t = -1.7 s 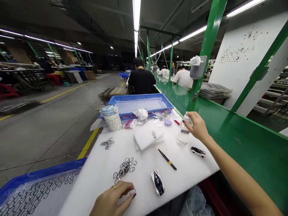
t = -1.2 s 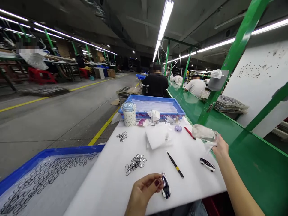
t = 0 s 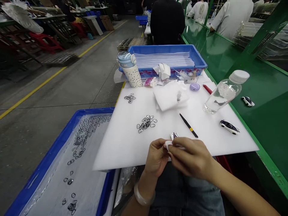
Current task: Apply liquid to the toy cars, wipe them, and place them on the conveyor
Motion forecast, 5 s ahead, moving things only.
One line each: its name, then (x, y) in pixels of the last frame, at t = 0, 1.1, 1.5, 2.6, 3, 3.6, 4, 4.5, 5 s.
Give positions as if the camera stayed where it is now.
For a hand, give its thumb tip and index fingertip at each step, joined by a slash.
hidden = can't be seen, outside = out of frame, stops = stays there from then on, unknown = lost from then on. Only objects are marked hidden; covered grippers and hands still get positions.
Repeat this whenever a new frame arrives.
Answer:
black and white toy car: (174, 136) (177, 142) (177, 142) (177, 142) (178, 142) (178, 143) (178, 144) (178, 142) outside
white wiping cloth: (168, 145) (185, 141) (184, 141) (200, 128) stops
left hand: (171, 147)/(170, 144) (176, 145)/(175, 137) (175, 145)/(175, 137) (176, 146)/(176, 133) (173, 143)/(177, 134) (169, 140)/(174, 135) (169, 141)/(176, 137) (165, 139)/(171, 131) (169, 140)/(172, 136)
right hand: (178, 153)/(173, 150) (183, 142)/(181, 141) (184, 142)/(182, 142) (189, 154)/(181, 146) (187, 154)/(179, 147) (187, 148)/(183, 143) (185, 152)/(180, 147) (181, 146)/(179, 140) outside

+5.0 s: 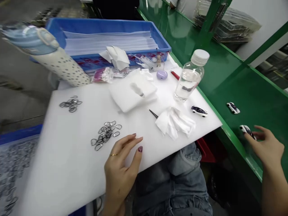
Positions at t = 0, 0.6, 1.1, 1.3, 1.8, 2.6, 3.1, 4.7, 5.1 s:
black and white toy car: (233, 108) (237, 111) (136, 147) (146, 147) (149, 147) (148, 144) (149, 145) (152, 144) (151, 148)
clear plastic syringe: (137, 90) (137, 90) (137, 90) (140, 88) (144, 105) (158, 130) (163, 132) (185, 74) (128, 83)
left hand: (137, 147)/(141, 140) (142, 148)/(144, 141) (139, 152)/(136, 135) (149, 154)/(143, 142) (151, 155)/(148, 139) (148, 149)/(148, 139) (149, 148)/(147, 139) (150, 151)/(148, 139) (149, 156)/(148, 140)
right hand: (243, 131)/(250, 127) (237, 112)/(245, 105) (146, 132)/(139, 130) (142, 96)/(142, 90) (138, 106)/(137, 103) (177, 108)/(161, 139) (172, 117)/(163, 143) (161, 59)/(147, 95) (172, 81)/(169, 90)

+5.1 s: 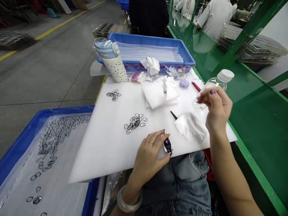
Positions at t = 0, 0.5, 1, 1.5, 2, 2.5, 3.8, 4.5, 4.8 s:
white wiping cloth: (190, 126) (192, 125) (204, 129) (219, 133) (219, 149) (204, 149) (160, 147) (180, 140) (177, 142)
small black-rimmed toy car window: hidden hidden hidden hidden hidden (145, 135) (154, 147) hidden hidden
left hand: (165, 151)/(168, 136) (167, 154)/(168, 135) (140, 124)/(142, 124) (141, 120)/(146, 121) (144, 129)/(147, 131) (144, 136)/(145, 134) (156, 146)/(155, 143) (166, 145)/(169, 142) (167, 145)/(168, 141)
right hand: (201, 92)/(196, 98) (199, 114)/(197, 114) (211, 118)/(211, 128) (232, 125)/(231, 127) (211, 138)/(211, 138) (194, 150)/(196, 153) (164, 151)/(157, 149) (174, 137)/(172, 138) (172, 141)/(171, 142)

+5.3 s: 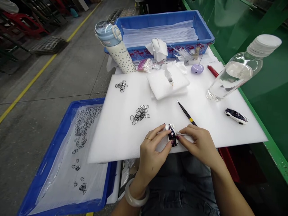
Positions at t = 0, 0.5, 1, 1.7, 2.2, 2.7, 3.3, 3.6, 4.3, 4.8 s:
white wiping cloth: (184, 136) (183, 136) (182, 135) (182, 135) (183, 135) (183, 137) (186, 142) (184, 143) (178, 143) (193, 116)
left hand: (170, 139)/(171, 131) (168, 139)/(171, 131) (170, 142)/(175, 128) (169, 138)/(175, 129) (172, 142)/(175, 132) (171, 141)/(173, 134) stops
right hand: (178, 135)/(177, 137) (177, 136)/(178, 136) (178, 135)/(178, 137) (177, 135)/(178, 137) (177, 135)/(178, 136) (181, 141)/(176, 138) (188, 142)/(183, 140) (187, 145)/(182, 142) (182, 147)/(177, 144) (194, 130)/(191, 118)

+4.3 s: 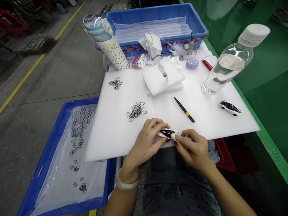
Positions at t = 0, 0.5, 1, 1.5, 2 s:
white wiping cloth: (175, 137) (188, 110) (184, 108) stops
right hand: (178, 139)/(174, 137) (190, 122)/(186, 111) (179, 137)/(171, 132) (176, 134)/(171, 128) (178, 134)/(171, 131)

